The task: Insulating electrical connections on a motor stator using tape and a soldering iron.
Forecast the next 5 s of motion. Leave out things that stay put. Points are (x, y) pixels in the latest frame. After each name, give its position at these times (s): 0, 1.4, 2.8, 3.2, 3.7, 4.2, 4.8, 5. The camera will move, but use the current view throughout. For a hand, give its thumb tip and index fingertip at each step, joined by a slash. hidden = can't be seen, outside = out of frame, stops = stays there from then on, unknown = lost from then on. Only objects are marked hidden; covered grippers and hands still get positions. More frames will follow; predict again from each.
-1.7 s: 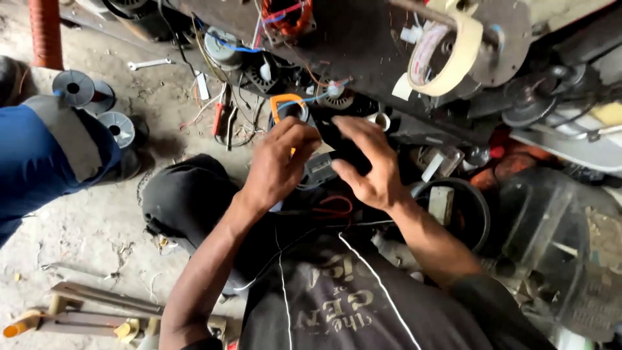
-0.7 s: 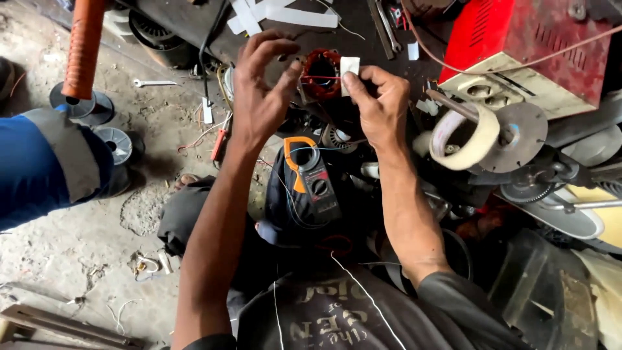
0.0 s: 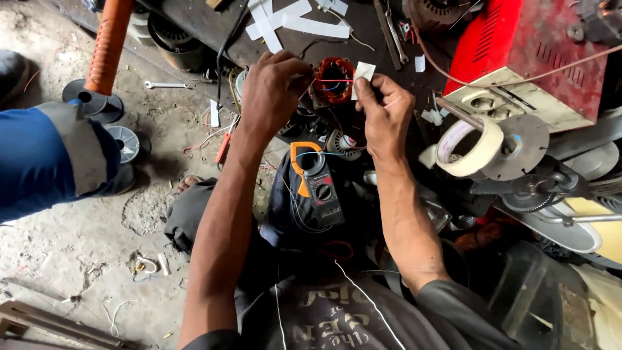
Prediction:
small piece of masking tape: (363, 76) (365, 71) (373, 83) (359, 93) (349, 91) (365, 90) (370, 92) (370, 92)
red stator lead wire: (334, 81) (337, 77) (339, 90) (335, 92) (330, 88) (346, 99) hidden hidden
left hand: (311, 76)/(312, 71) (322, 96)/(320, 88) (324, 105)/(322, 102) (331, 99)/(327, 99) (335, 97)/(331, 96) (333, 107)/(333, 102) (356, 104)/(353, 95) (356, 103)/(353, 94)
right hand: (357, 80)/(354, 88) (360, 77)/(359, 81) (367, 83)/(362, 95) (354, 97)/(352, 106) (345, 95)/(347, 92) (361, 94)/(358, 93) (366, 96)/(361, 102) (365, 96)/(361, 100)

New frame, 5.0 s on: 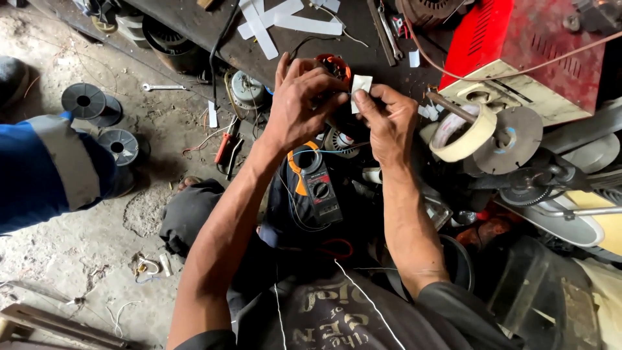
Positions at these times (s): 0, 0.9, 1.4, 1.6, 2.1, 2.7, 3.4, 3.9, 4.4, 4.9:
small piece of masking tape: (362, 88) (351, 94) (347, 90) (348, 92) (343, 106) (352, 85) (343, 98) (348, 88) (342, 94) (342, 92)
left hand: (348, 100)/(345, 90) (345, 94)/(339, 92) (337, 82)/(334, 92) (342, 85)/(340, 87) (336, 89)/(330, 93) stops
right hand: (357, 92)/(354, 96) (348, 99)/(345, 94) (347, 95)/(344, 91) (342, 94)/(343, 90) (352, 94)/(342, 86) (347, 95)/(354, 95) (351, 92)/(348, 86) (349, 93)/(347, 86) (341, 95)/(346, 86) (344, 96)/(347, 87)

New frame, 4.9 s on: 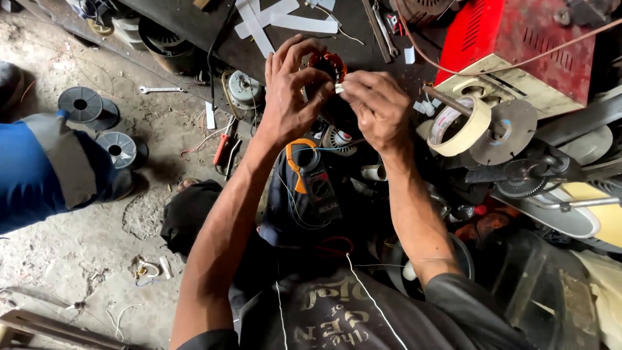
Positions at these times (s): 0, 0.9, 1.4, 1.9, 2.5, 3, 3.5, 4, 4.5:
small piece of masking tape: (339, 88) (346, 92) hidden hidden (344, 75) stops
small piece of masking tape: hidden hidden hidden hidden (426, 150) (415, 173) (360, 184) (347, 186) (357, 85)
red-handled scissors: (328, 247) (331, 248) (332, 249) (372, 254) (437, 237) (467, 201) (345, 257) (332, 255) (332, 255)
roll of masking tape: (459, 125) (459, 125) (459, 125) (459, 125) (467, 124) (478, 126) (469, 120) stops
brown lead wire: hidden hidden hidden (340, 123) (340, 123) (340, 123) (340, 123) (340, 123) (329, 102)
right hand: (341, 92)/(344, 83) (349, 100)/(355, 93) (347, 257)/(341, 244) (364, 260)/(377, 255) (420, 237)/(428, 237) (451, 214)/(458, 211) (353, 265)/(349, 256) (355, 180)/(351, 178) (353, 90)/(350, 84)

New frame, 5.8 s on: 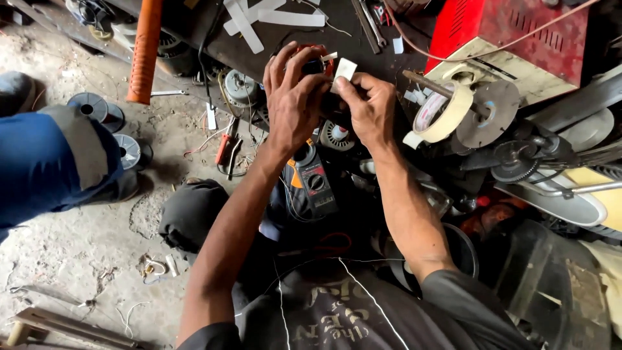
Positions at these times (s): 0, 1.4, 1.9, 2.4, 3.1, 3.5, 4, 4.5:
small piece of masking tape: (344, 72) (335, 82) (336, 85) (329, 98) (333, 87) (335, 89) (337, 76) (337, 89)
right hand: (340, 80)/(336, 90) (333, 90)/(329, 83) (332, 88)/(332, 84) (333, 86)/(331, 81) (332, 85)/(340, 85) (346, 78)/(337, 72) (336, 85)/(340, 83) (349, 83)/(336, 74)

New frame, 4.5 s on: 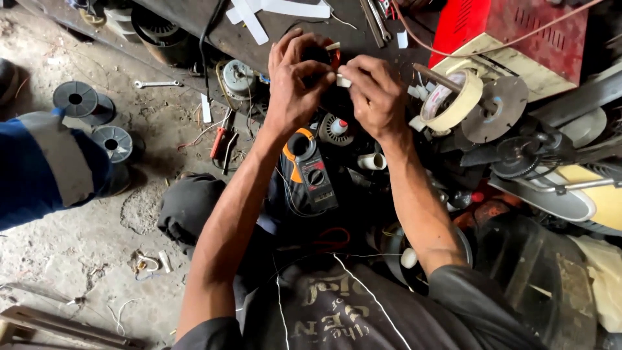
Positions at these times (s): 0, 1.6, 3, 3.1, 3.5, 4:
small piece of masking tape: hidden hidden (399, 154) (396, 159) (348, 159) (326, 132)
red-handled scissors: (326, 239) (326, 239) (454, 185) (447, 185) (356, 232) (325, 239)
brown lead wire: (335, 74) hidden (330, 99) stops
right hand: (355, 74)/(344, 65) (353, 129)/(349, 123) (458, 211)/(445, 198) (439, 204)/(444, 197) (354, 236)/(361, 236) (337, 129)/(330, 123)

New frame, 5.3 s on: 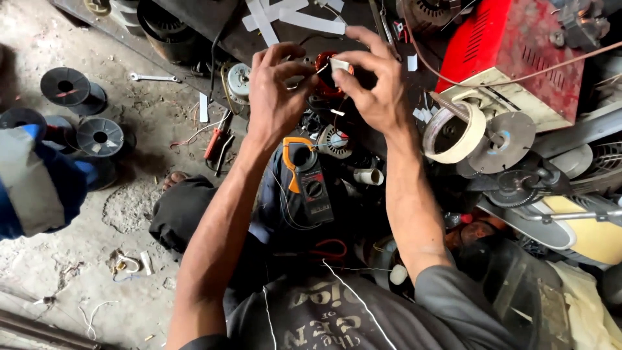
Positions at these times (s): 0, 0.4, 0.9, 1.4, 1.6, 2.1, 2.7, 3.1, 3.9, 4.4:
small piece of masking tape: (339, 67) (349, 67) (367, 76) (354, 85) (353, 84) (350, 78) (348, 93) (349, 94) (355, 81) (346, 80)
white stator lead wire: (320, 70) (339, 78) (351, 82) (346, 85) hidden hidden hidden hidden hidden (340, 76)
left hand: (317, 77)/(316, 73) (341, 82)/(344, 64) (349, 86)/(344, 87) (349, 87)/(342, 88) (348, 86)/(342, 84) (345, 83)/(341, 84) (342, 77)/(336, 86) (342, 87)/(341, 88) (348, 88)/(342, 86) (347, 86)/(339, 85)
right hand: (336, 73)/(335, 64) (346, 74)/(347, 76) (361, 81)/(358, 82) (350, 91)/(350, 80) (349, 92)/(348, 82) (349, 84)/(346, 79) (360, 85)/(352, 75) (351, 88)/(346, 85) (351, 85)/(361, 87) (346, 86)/(352, 78)

